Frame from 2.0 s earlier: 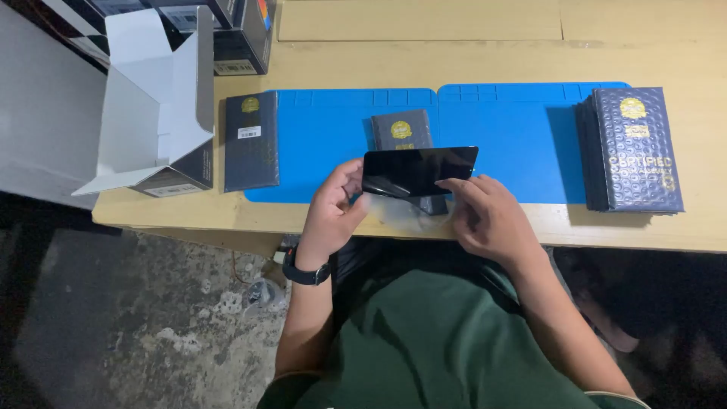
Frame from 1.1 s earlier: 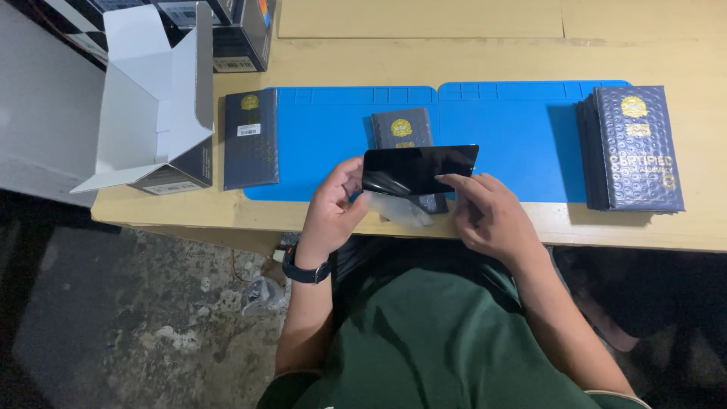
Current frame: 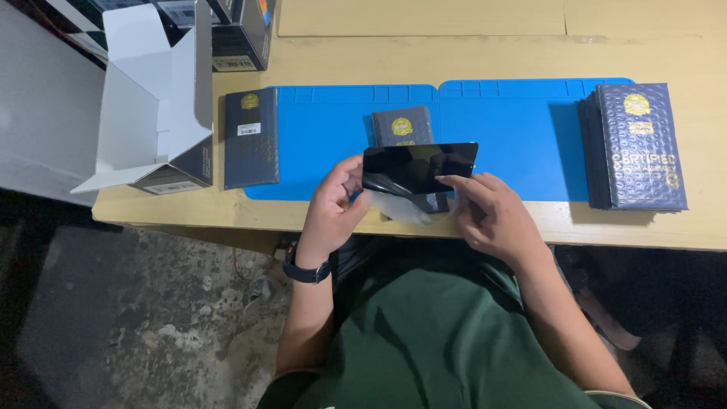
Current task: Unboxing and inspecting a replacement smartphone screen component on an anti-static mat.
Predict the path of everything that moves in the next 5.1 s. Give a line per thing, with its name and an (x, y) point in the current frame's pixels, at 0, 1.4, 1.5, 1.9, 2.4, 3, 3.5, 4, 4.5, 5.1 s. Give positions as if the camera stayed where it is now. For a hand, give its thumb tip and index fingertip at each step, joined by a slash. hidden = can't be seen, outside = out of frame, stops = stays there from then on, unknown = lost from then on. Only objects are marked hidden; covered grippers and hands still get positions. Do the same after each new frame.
smartphone screen panel: (419, 168) (419, 168) (418, 168) (415, 173) (414, 159) (415, 158) (421, 155) (416, 151) (416, 153) (415, 158)
left hand: (364, 194)/(362, 158) (366, 193)/(366, 155) (367, 192)/(367, 155) (361, 188)/(358, 149) (357, 184)/(352, 145) (360, 185)/(354, 146) (362, 190)/(354, 154) (360, 192)/(352, 155) (362, 194)/(354, 157) (364, 192)/(359, 157)
right hand: (466, 205)/(440, 183) (465, 206)/(441, 184) (464, 206)/(442, 185) (471, 214)/(447, 194) (456, 223)/(433, 187) (463, 221)/(442, 175) (466, 218)/(446, 174) (464, 217)/(449, 164) (461, 213)/(446, 161) (459, 212)/(444, 166)

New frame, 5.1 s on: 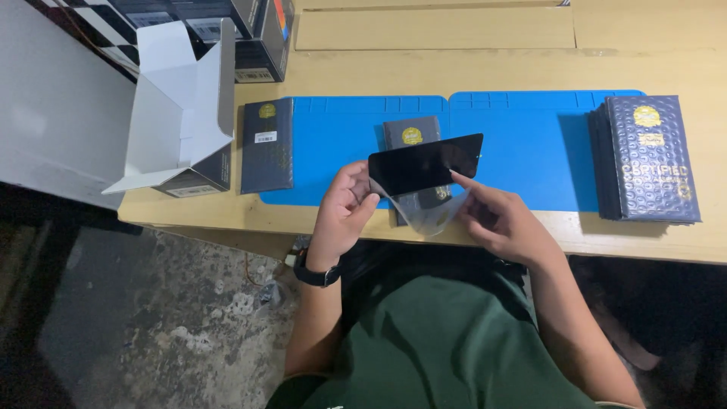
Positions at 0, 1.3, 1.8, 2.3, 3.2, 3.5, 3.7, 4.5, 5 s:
clear protective film with gold label: (426, 210) (424, 212) (424, 194) (428, 176) (428, 178) (426, 180) (426, 181) (425, 169) (420, 179)
left hand: (374, 197)/(370, 163) (372, 200)/(369, 167) (371, 194)/(371, 161) (369, 194)/(368, 159) (372, 192)/(372, 156) (372, 190)/(372, 155) (371, 192)/(373, 157) (367, 186)/(362, 148) (365, 199)/(364, 148)
right hand: (467, 218)/(453, 173) (465, 217)/(447, 189) (474, 206)/(456, 190) (485, 194)/(490, 157) (488, 202)/(507, 188) (485, 213)/(506, 211) (485, 214)/(506, 212) (493, 192)/(497, 181) (485, 196)/(478, 191)

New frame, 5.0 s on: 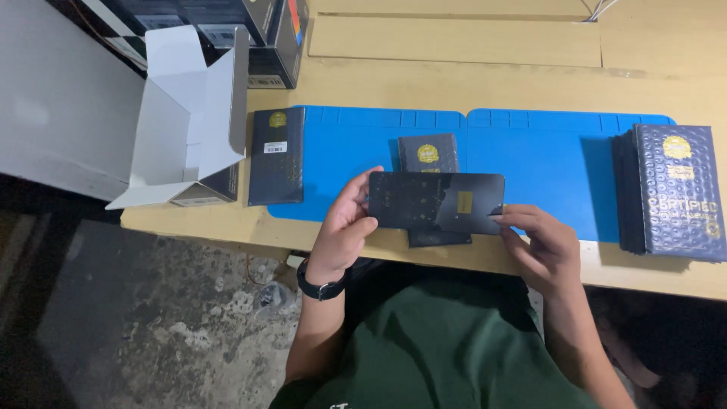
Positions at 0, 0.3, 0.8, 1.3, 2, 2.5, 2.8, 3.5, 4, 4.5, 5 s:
smartphone screen panel: (436, 202) (432, 204) (431, 212) (443, 222) (443, 227) (441, 226) (442, 228) (449, 230) (442, 219) (426, 175) (430, 175)
clear protective film with gold label: (436, 203) (433, 205) (432, 213) (443, 217) (444, 212) (443, 212) (444, 214) (452, 219) (444, 216) (428, 169) (430, 174)
left hand: (377, 221)/(378, 169) (375, 205)/(379, 171) (369, 196)/(376, 182) (384, 206)/(392, 197) (386, 206)/(395, 197) (383, 206)/(391, 196) (387, 207)/(395, 195) (393, 216)/(398, 202) (386, 208)/(392, 194) (387, 212)/(373, 195) (385, 215)/(369, 195)
right hand: (502, 225)/(497, 220) (503, 223)/(495, 223) (501, 228)/(494, 231) (521, 220)/(514, 224) (519, 217)/(515, 219) (517, 217)/(514, 217) (519, 218)/(515, 219) (534, 220)/(533, 223) (522, 231)/(524, 232) (418, 277)/(403, 209) (523, 196)/(528, 144)

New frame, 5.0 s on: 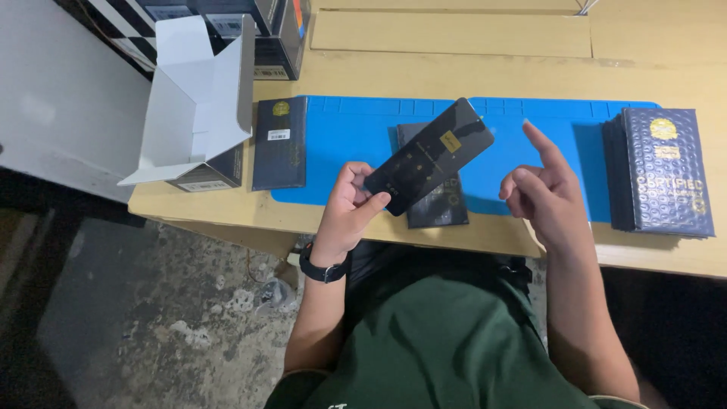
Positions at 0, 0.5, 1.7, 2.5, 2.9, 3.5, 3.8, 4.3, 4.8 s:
smartphone screen panel: (429, 157) (459, 161) (475, 175) (473, 175) (477, 176) (475, 175) (477, 179) (479, 190) (474, 195)
clear protective film with gold label: (429, 156) (459, 161) (475, 175) (473, 175) (477, 176) (475, 175) (477, 179) (479, 190) (474, 195)
left hand: (387, 195)/(372, 176) (442, 217)/(432, 167) (447, 225)/(448, 172) (448, 223)/(450, 171) (449, 224)/(451, 172) (446, 224)/(447, 170) (453, 229)/(449, 180) (452, 234)/(457, 186) (447, 232)/(457, 184)
right hand: (519, 174)/(523, 126) (458, 195)/(452, 169) (497, 172)/(470, 159) (516, 164)/(482, 151) (505, 160)/(481, 153) (495, 166)/(489, 156) (511, 165)/(504, 149) (552, 160)/(507, 154) (517, 158)/(504, 143)

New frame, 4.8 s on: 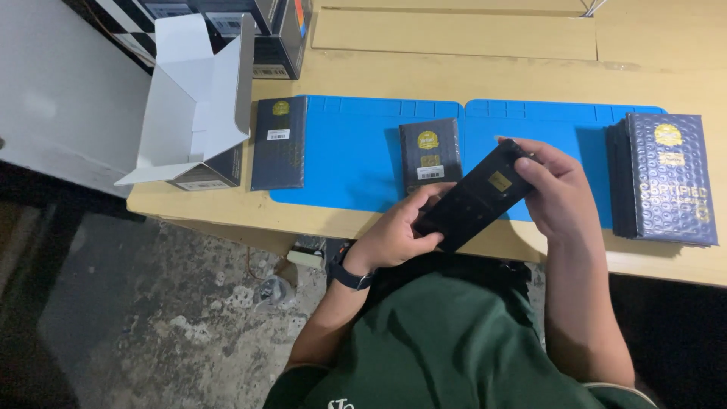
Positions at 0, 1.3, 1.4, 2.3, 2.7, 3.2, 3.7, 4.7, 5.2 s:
smartphone screen panel: (475, 197) (466, 164) (471, 165) (485, 175) (490, 168) (490, 170) (486, 172) (475, 167) (457, 168)
clear protective film with gold label: (475, 197) (466, 164) (471, 165) (485, 175) (490, 168) (490, 170) (486, 172) (475, 167) (457, 168)
left hand: (446, 235)/(457, 185) (434, 212)/(425, 158) (437, 214)/(426, 160) (429, 195)/(438, 193) (430, 209)/(439, 182) (428, 197)/(439, 192) (431, 200)/(443, 187) (428, 210)/(429, 169) (453, 238)/(446, 176)
right hand: (519, 160)/(506, 144) (467, 200)/(458, 186) (467, 202)/(459, 190) (472, 210)/(464, 202) (479, 204)/(470, 195) (473, 205)/(468, 199) (473, 205)/(466, 195) (473, 200)/(463, 191) (457, 220)/(446, 193)

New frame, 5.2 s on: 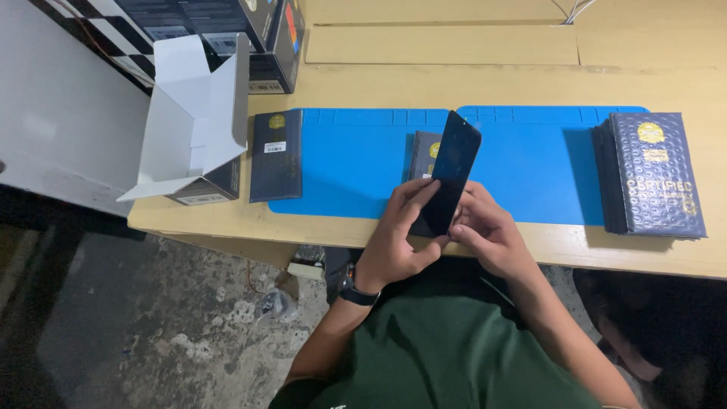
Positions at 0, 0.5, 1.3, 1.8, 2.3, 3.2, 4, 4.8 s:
smartphone screen panel: (450, 174) (419, 174) (439, 186) (440, 187) (435, 185) (396, 162) stops
left hand: (449, 242)/(440, 182) (397, 222)/(409, 171) (409, 236)/(422, 191) (416, 233)/(433, 188) (410, 240)/(426, 186) (402, 229)/(384, 161) stops
right hand: (452, 224)/(440, 198) (443, 236)/(432, 196) (449, 212)/(454, 210) (447, 224)/(449, 224) (446, 240)/(443, 237) (447, 254)/(435, 239) (441, 248)/(421, 225) (440, 245)/(420, 229)

